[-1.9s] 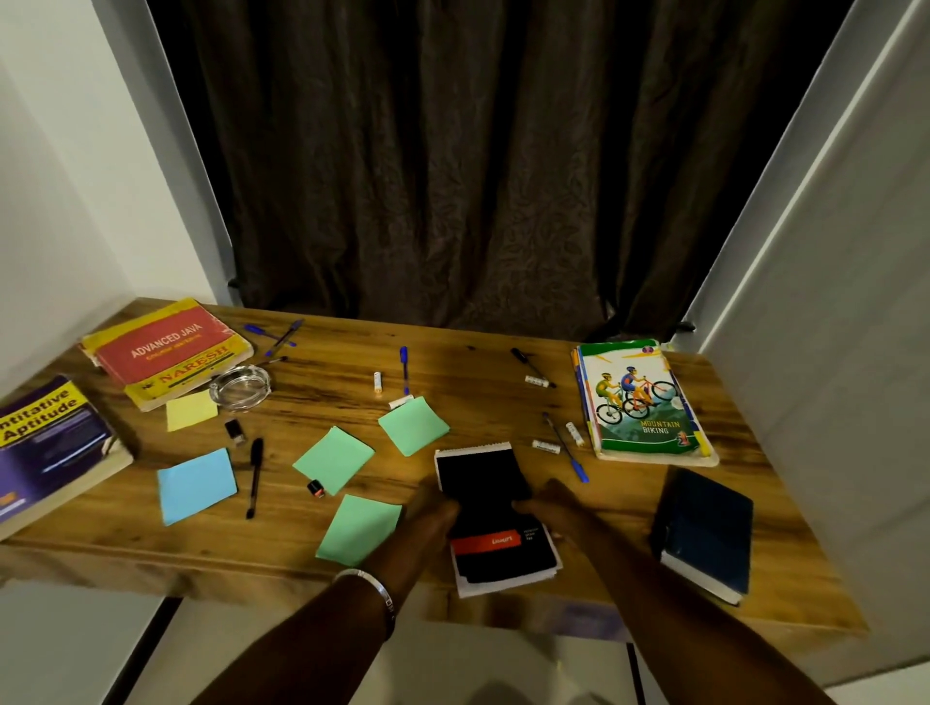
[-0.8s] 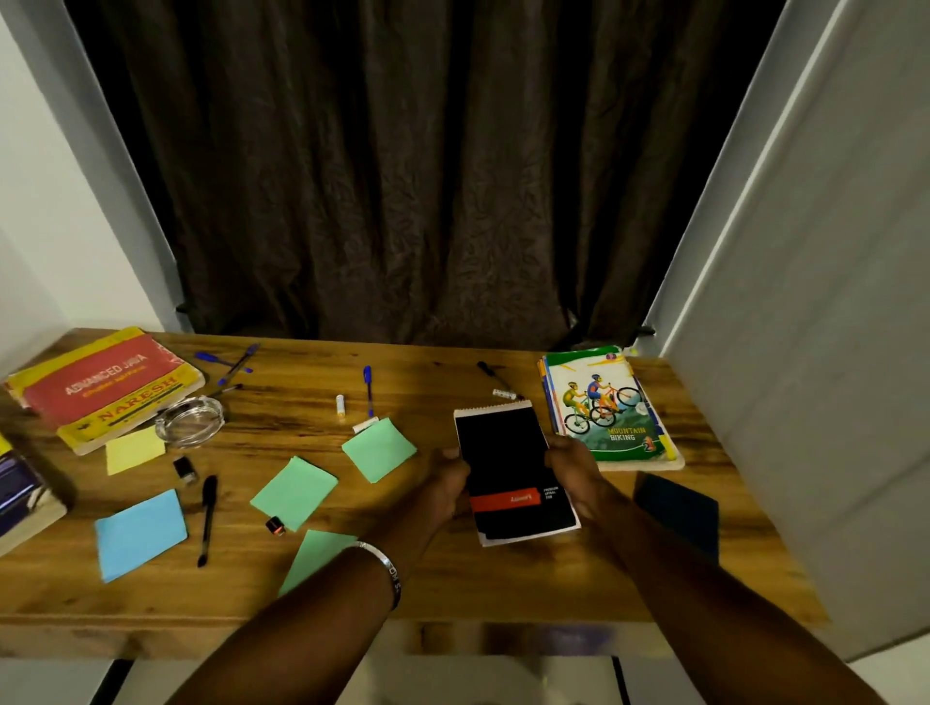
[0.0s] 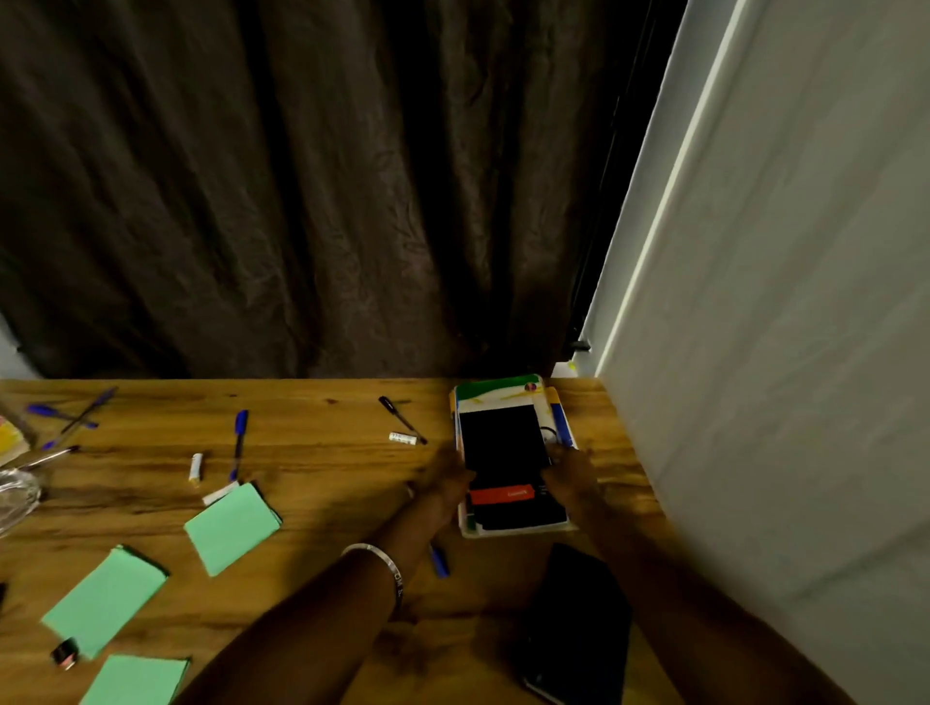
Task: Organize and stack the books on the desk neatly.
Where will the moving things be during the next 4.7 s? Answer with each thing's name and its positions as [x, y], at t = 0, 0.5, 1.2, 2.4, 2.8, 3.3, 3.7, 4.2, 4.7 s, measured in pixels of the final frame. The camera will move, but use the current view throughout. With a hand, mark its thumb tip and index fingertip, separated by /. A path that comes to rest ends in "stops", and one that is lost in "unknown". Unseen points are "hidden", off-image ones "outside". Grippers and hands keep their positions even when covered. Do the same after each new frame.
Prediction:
black notepad with red label: [510, 467] [511, 468] [518, 467] [543, 469] [545, 468] [543, 465] stops
notebook stack with cyclist cover: [511, 449] [514, 453] [525, 455] [550, 458] stops
left hand: [474, 469]/[467, 456] [486, 474]/[477, 466] [497, 469]/[495, 456] [515, 471]/[513, 462] [522, 470]/[505, 461] [512, 451]/[476, 430] [423, 447]/[393, 412] [217, 490]/[187, 457] outside
right hand: [546, 467]/[537, 455] [522, 468]/[572, 458] [530, 468]/[549, 462] [565, 473]/[578, 453] [564, 470]/[586, 449] [558, 446]/[594, 426] [483, 432]/[503, 399] [301, 460]/[321, 402] [40, 514]/[73, 456]

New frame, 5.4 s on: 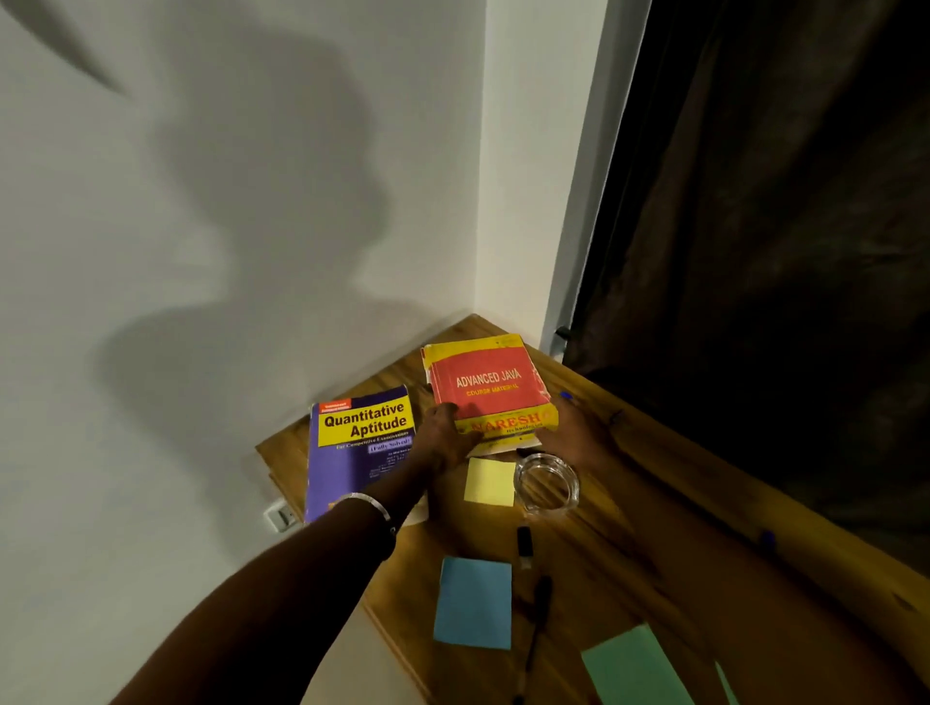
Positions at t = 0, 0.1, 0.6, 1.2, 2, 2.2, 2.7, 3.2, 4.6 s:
red and yellow Advanced Java book: [488, 387] [486, 388] [487, 400] [492, 390] [499, 369] [514, 371] [577, 405] [710, 496] outside
left hand: [484, 432]/[461, 409] [477, 419]/[457, 404] [478, 394]/[473, 403] [468, 386]/[469, 382] [450, 381]/[457, 365] [456, 383]/[451, 362] [517, 413]/[518, 385] [645, 525]/[642, 476] outside
right hand: [535, 432]/[544, 412] [530, 426]/[537, 406] [519, 423]/[534, 396] [527, 404]/[535, 401] [526, 382]/[530, 379] [533, 395]/[534, 389] [597, 443]/[604, 434] [769, 580]/[765, 559] outside

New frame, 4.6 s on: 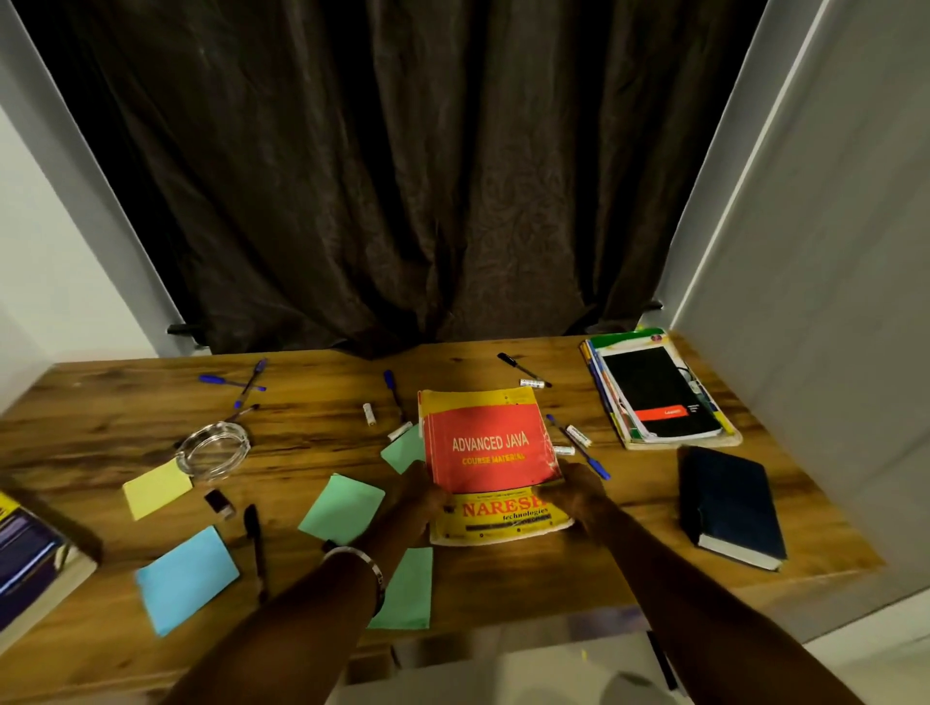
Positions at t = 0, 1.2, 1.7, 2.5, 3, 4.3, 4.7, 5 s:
red and yellow Advanced Java book: [491, 462] [514, 443] stops
purple Quantitative Aptitude book: [32, 567] [32, 567] outside outside [71, 497] [460, 455] [486, 462] [485, 461]
left hand: [455, 490]/[446, 482] [56, 518]/[26, 516] outside outside outside/[2, 515] [420, 474]/[424, 461] [443, 483]/[443, 460] [447, 480]/[439, 458]
right hand: [533, 495]/[536, 479] [199, 460]/[198, 439] [1, 561]/[37, 541] outside [80, 481]/[72, 474] [498, 468]/[490, 448] [520, 476]/[518, 457] [517, 477]/[519, 460]

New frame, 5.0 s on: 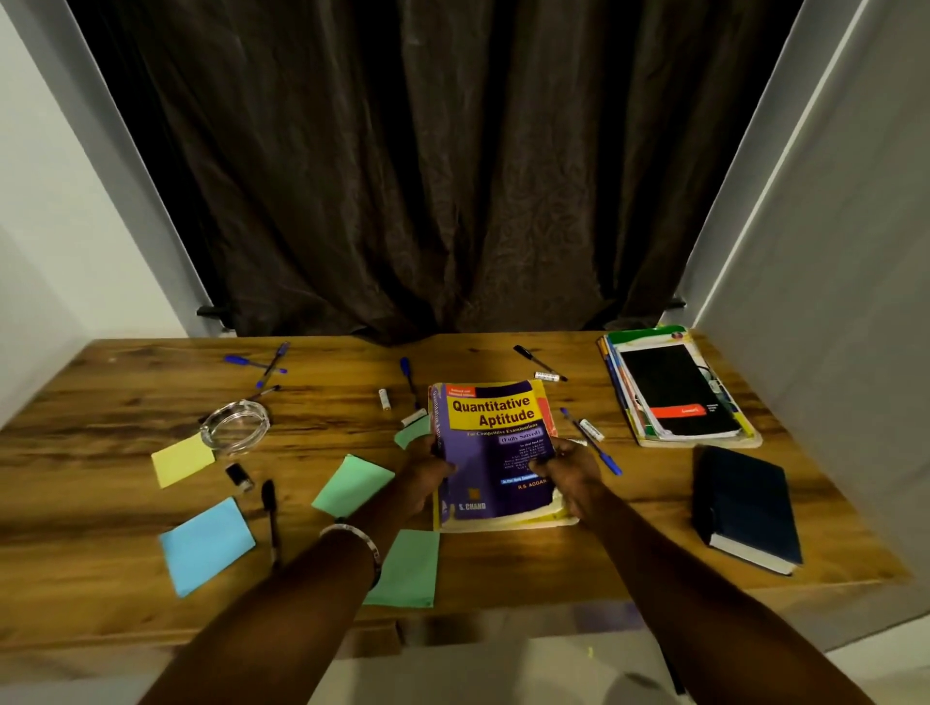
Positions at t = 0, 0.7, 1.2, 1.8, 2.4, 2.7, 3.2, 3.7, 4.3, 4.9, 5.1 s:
dark blue hardcover book: [747, 506] [747, 506] [736, 499] [746, 508] [719, 463] [628, 431] [507, 438] [486, 456] stops
left hand: [458, 466]/[451, 445] [508, 433]/[503, 418] [650, 470]/[649, 474] [741, 495]/[716, 490] [698, 469]/[697, 461] [608, 440]/[604, 433] [484, 449]/[485, 446] [455, 469]/[458, 469] [500, 419]/[486, 410] [548, 454]/[540, 467] [578, 495]/[569, 513]
right hand: [528, 467]/[531, 450] [596, 461]/[593, 456] [750, 497]/[753, 489] [776, 500]/[779, 509] [746, 466]/[739, 464] [650, 435]/[663, 441] [524, 434]/[526, 436] [501, 451]/[506, 443] [540, 433]/[546, 444] [576, 468]/[581, 491] [607, 504]/[612, 527]

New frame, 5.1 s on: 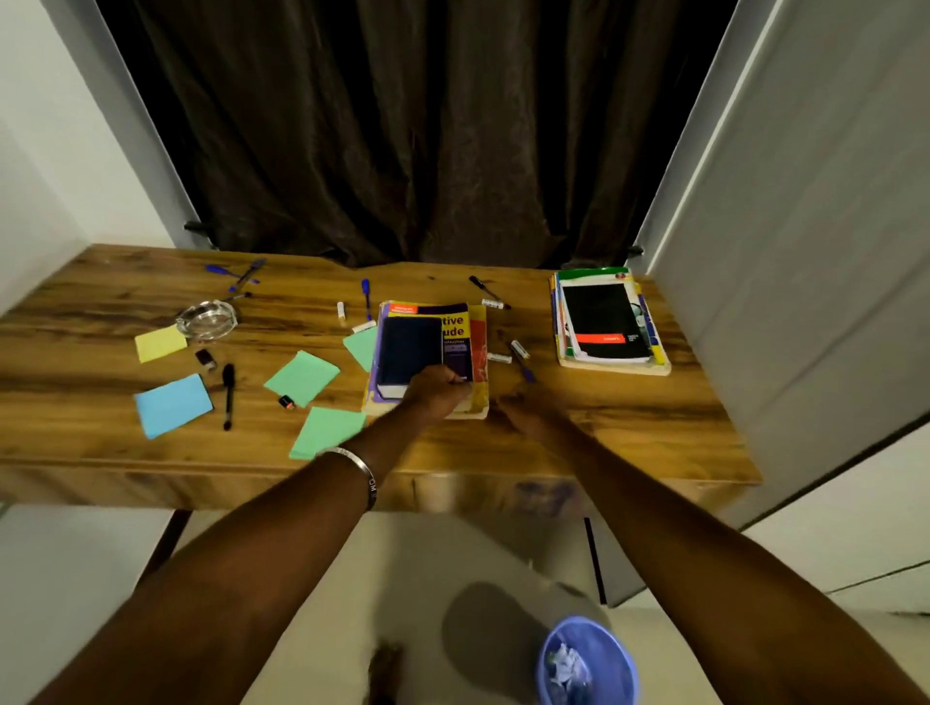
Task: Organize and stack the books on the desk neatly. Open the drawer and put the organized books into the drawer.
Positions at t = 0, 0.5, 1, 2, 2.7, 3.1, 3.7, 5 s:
wooden desk drawer: [501, 494] [501, 494] [530, 501] [522, 520] [518, 545] [521, 572] [520, 583] [475, 564]
left hand: [473, 385]/[464, 399] [486, 505]/[499, 519] [422, 495]/[464, 512] [417, 523]/[467, 529] [411, 625]/[477, 622] outside/[473, 704] outside [491, 626]/[505, 651]
right hand: [498, 395]/[501, 415] [534, 502]/[540, 515] [566, 507]/[528, 520] [583, 523]/[539, 512] [592, 619]/[550, 607] outside/[561, 687] outside [660, 646]/[633, 670]

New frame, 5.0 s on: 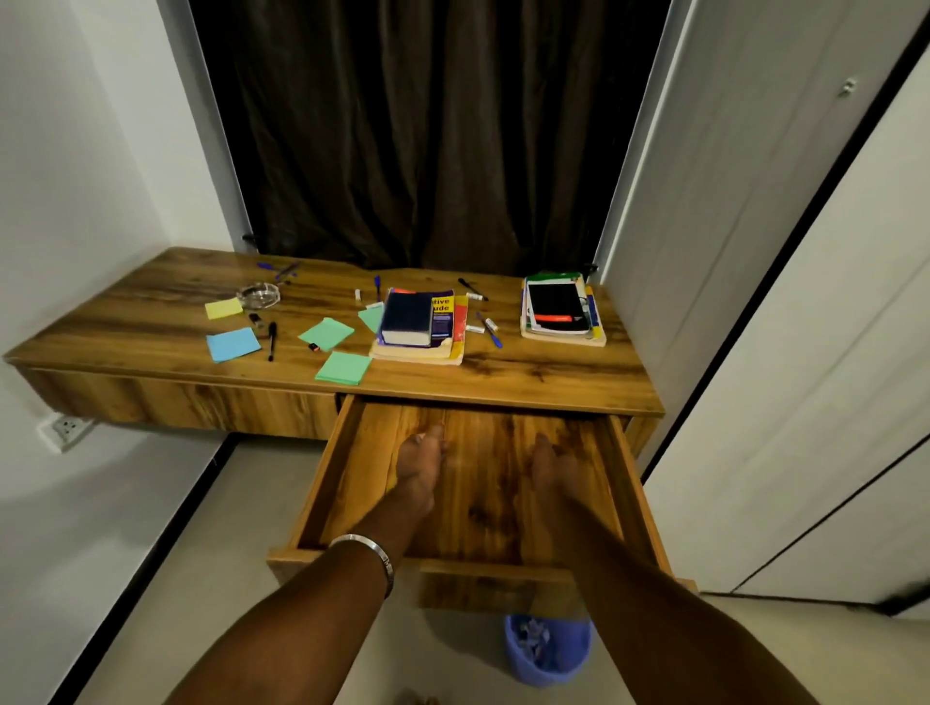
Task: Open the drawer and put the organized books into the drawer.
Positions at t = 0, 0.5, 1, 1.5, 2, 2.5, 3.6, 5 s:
red and yellow Advanced Java book: [459, 329] [459, 329] [459, 329] [459, 329] [459, 329] [461, 322] [467, 327] [449, 462]
purple Quantitative Aptitude book: [417, 323] [417, 323] [417, 323] [417, 323] [417, 323] [417, 319] [419, 326] [392, 466]
dark blue hardcover book: [407, 317] [407, 317] [407, 317] [407, 317] [407, 317] [411, 314] [412, 322] [381, 462]

